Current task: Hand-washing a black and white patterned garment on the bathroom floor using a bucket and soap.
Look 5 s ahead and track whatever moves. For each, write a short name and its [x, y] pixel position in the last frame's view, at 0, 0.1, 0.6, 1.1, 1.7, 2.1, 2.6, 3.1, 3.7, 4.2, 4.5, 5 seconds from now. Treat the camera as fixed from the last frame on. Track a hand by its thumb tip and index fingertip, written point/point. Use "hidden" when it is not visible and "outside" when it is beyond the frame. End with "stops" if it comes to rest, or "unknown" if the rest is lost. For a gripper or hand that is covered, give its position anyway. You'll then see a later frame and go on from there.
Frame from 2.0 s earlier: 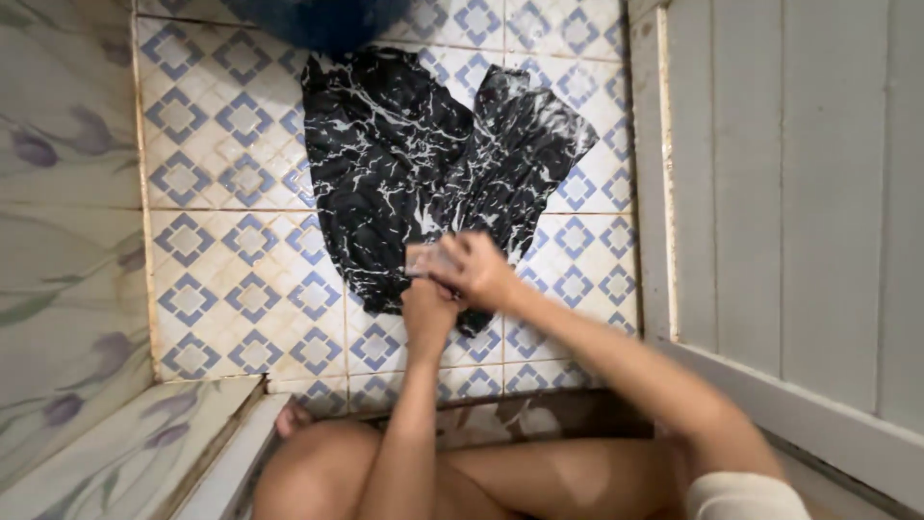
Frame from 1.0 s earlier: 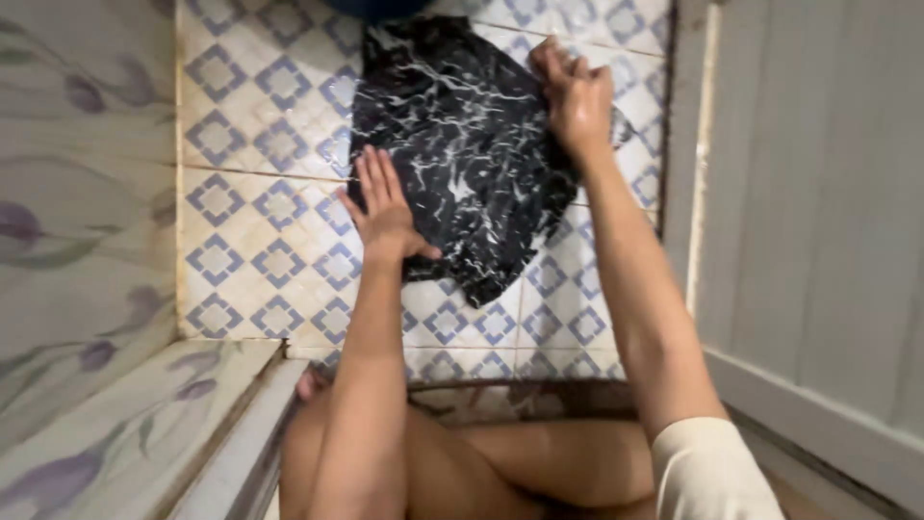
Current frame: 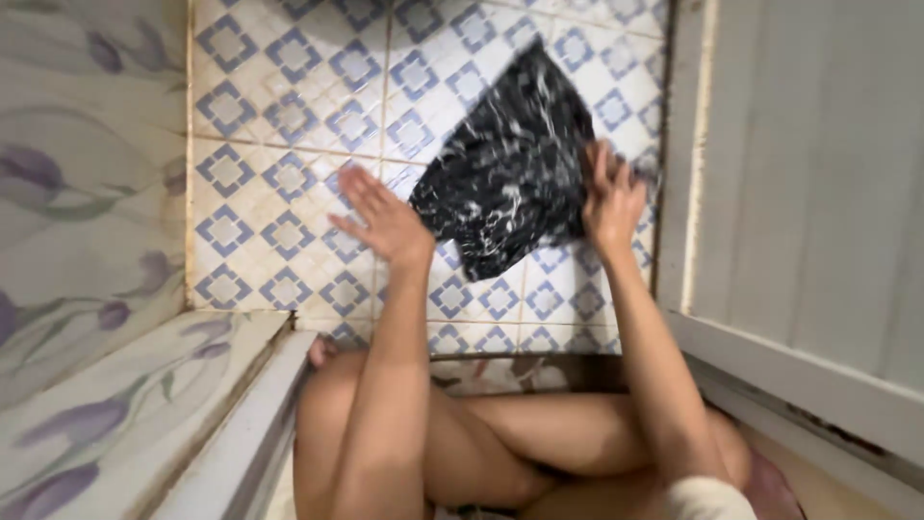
black and white patterned shorts: [508, 166] [536, 192] [584, 199] [586, 195] [579, 197] [593, 183] [545, 188] [563, 211] [550, 206] [549, 203] [553, 200] [557, 204]
wooden scrub brush: [601, 166] [629, 201] [539, 158] [498, 197] [624, 284] [649, 322] stops
left hand: [388, 201]/[357, 161] [417, 215]/[357, 172] [461, 227]/[369, 173] [458, 232]/[367, 174] [526, 266]/[506, 189] [493, 216]/[506, 194] [524, 142]/[529, 129] [569, 170]/[568, 171] [553, 159]/[544, 183] [539, 154]/[506, 143] [552, 157]/[539, 176] [557, 158]/[547, 151]
right hand: [600, 188]/[603, 146] [622, 215]/[628, 176] [562, 178]/[539, 149] [517, 196]/[493, 181] [620, 305]/[639, 261] [590, 232]/[655, 215] [557, 148]/[548, 141] [589, 166]/[575, 188] [575, 182]/[569, 189] [567, 189]/[600, 186] [592, 162]/[571, 190] [578, 179]/[599, 172]

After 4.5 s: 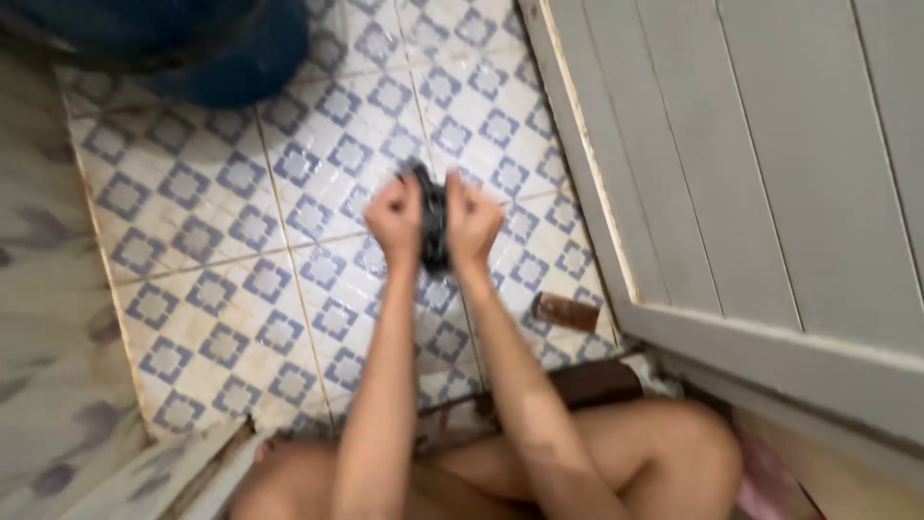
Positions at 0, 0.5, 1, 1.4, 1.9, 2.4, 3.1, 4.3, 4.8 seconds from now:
black and white patterned shorts: [433, 220] [435, 223] [446, 229] [432, 219] [426, 230] [453, 261] [433, 226] [429, 224] [440, 265]
left hand: [416, 180]/[415, 200] [416, 182]/[407, 177] [438, 227]/[432, 213] [425, 211]/[426, 200] [415, 207]/[414, 211] [420, 228]/[424, 229] [418, 207]/[415, 214] [419, 204]/[419, 211] [397, 268]/[402, 232]
right hand: [449, 174]/[446, 204] [443, 194]/[465, 178] [462, 217]/[482, 206] [439, 211]/[436, 208] [434, 197]/[433, 211] [468, 234]/[460, 229] [448, 200]/[453, 216] [442, 197]/[443, 211] [456, 283]/[457, 224]

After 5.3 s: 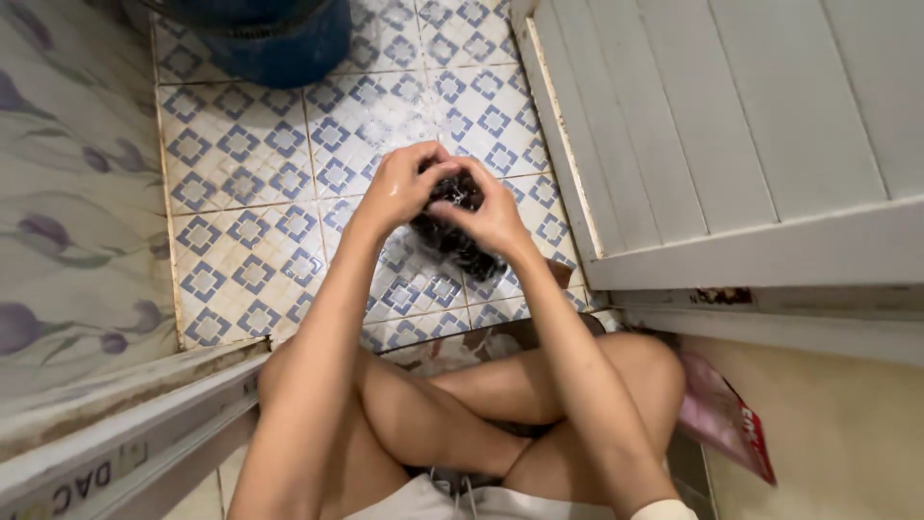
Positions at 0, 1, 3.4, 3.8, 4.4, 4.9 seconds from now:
black and white patterned shorts: [456, 214] hidden [451, 90] [430, 63] [421, 140] [440, 129]
wooden scrub brush: [557, 272] [557, 272] [557, 272] [557, 272] [526, 225] [406, 155]
right hand: [435, 209]/[448, 163] [512, 151]/[515, 146] [607, 18]/[614, 4] [538, 140]/[540, 126] [516, 242]/[531, 213] [411, 176]/[406, 146]

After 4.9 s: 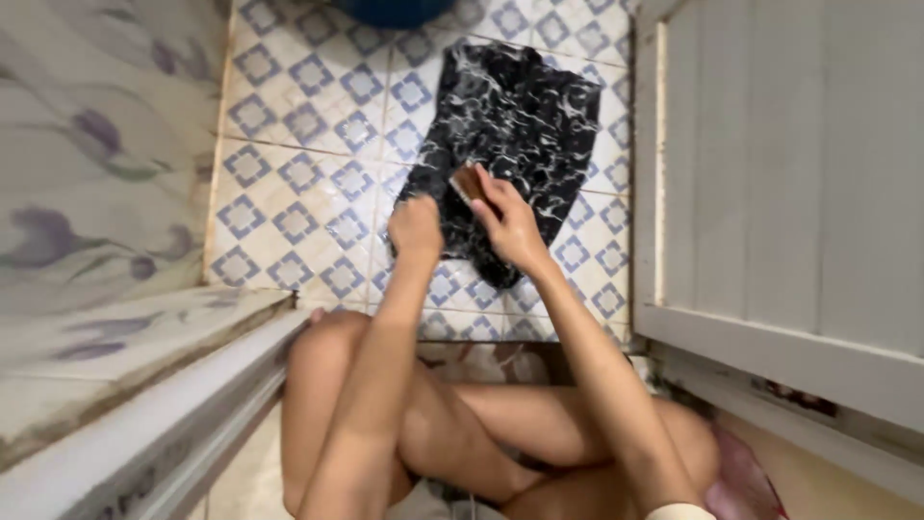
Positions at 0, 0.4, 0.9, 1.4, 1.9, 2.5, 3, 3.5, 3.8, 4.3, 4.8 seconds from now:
black and white patterned shorts: [505, 152] [494, 154] [483, 136] [480, 147] [487, 161] [480, 149] [487, 153] [464, 155] [472, 198] [477, 178] [480, 169]
wooden scrub brush: [472, 189] [415, 217] [383, 199] [420, 87] [493, 41] [509, 42] [468, 212] [504, 145] [509, 200] [568, 124] [511, 158]
left hand: [429, 233]/[419, 230] [404, 241]/[395, 250] [398, 242]/[382, 243] [400, 247]/[381, 243] [405, 245]/[393, 244] [395, 236]/[388, 236] [465, 272]/[461, 248] [418, 228]/[417, 234] [431, 223]/[397, 180] [418, 232]/[400, 138] [411, 193]/[391, 108]
right hand: [471, 211]/[473, 176] [426, 215]/[406, 195] [412, 178]/[376, 162] [435, 111]/[414, 86] [492, 56]/[485, 43] [507, 71]/[509, 43] [496, 209]/[472, 191] [510, 168]/[506, 136] [496, 218]/[500, 191] [556, 149]/[558, 122] [516, 179]/[502, 150]

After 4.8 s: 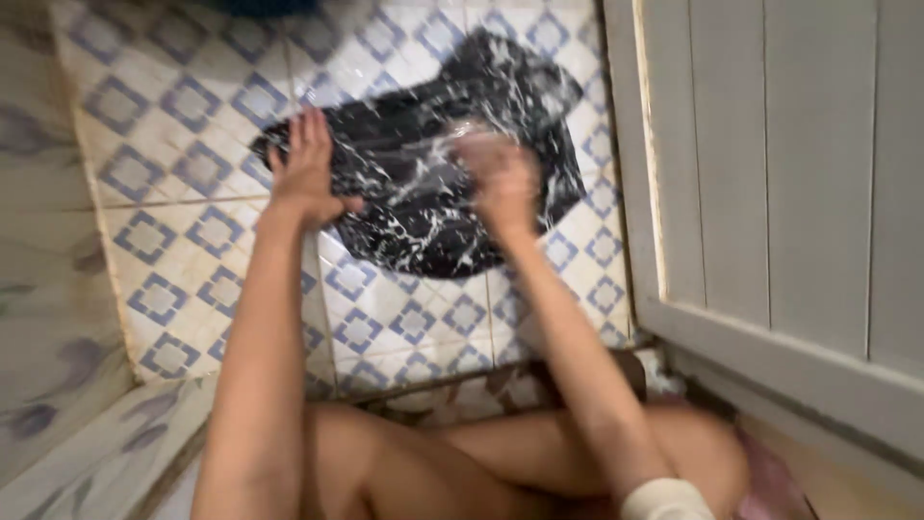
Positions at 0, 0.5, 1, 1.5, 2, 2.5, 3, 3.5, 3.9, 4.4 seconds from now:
black and white patterned shorts: [440, 162] [441, 157] [438, 177] [435, 165] [428, 150] [416, 148] [415, 138] [418, 144] [416, 144] [448, 152]
wooden scrub brush: [474, 144] [385, 165] [372, 215] [383, 202] [466, 171] [507, 183] [548, 165] [553, 144] [434, 142] [352, 149]
left hand: [364, 207]/[315, 110] [349, 155]/[313, 119] [341, 162]/[316, 125] [332, 153]/[309, 116] [326, 158]/[298, 125] [342, 194]/[305, 166] [356, 207]/[322, 174] [347, 200]/[307, 175] [352, 178]/[316, 136] [340, 169]/[295, 135]
right hand: [483, 170]/[460, 142] [400, 200]/[382, 157] [393, 223]/[395, 195] [447, 210]/[454, 175] [456, 204]/[468, 171] [496, 220]/[512, 178] [534, 207]/[554, 177] [540, 177]/[551, 136] [455, 182]/[447, 137] [385, 183]/[359, 146]

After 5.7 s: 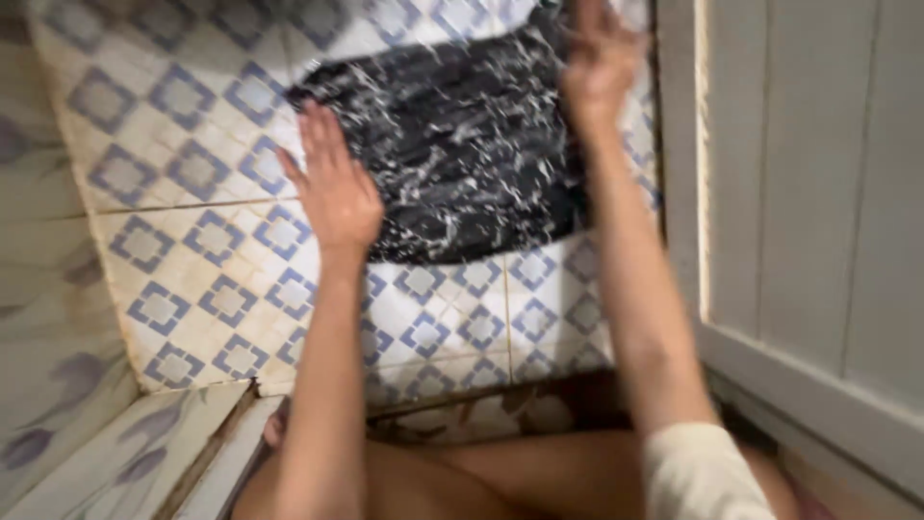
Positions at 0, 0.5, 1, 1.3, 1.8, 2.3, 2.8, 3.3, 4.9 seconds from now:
wooden scrub brush: [589, 26] [508, 119] [455, 195] [577, 155] [591, 187] [600, 185] [601, 185] [617, 148] [612, 290]
left hand: [361, 159]/[323, 105] [351, 158]/[315, 111] [354, 169]/[330, 121] [369, 188]/[342, 144] [384, 205]/[364, 159] [384, 205]/[367, 161] [380, 204]/[363, 160] [383, 205]/[367, 160] [389, 214]/[314, 183]
right hand: [557, 56]/[544, 26] [518, 164]/[508, 118] [490, 218]/[481, 194] [561, 205]/[576, 176] [563, 221]/[582, 193] [577, 220]/[601, 175] [580, 227]/[600, 187] [601, 190]/[616, 142] [584, 302]/[607, 266]

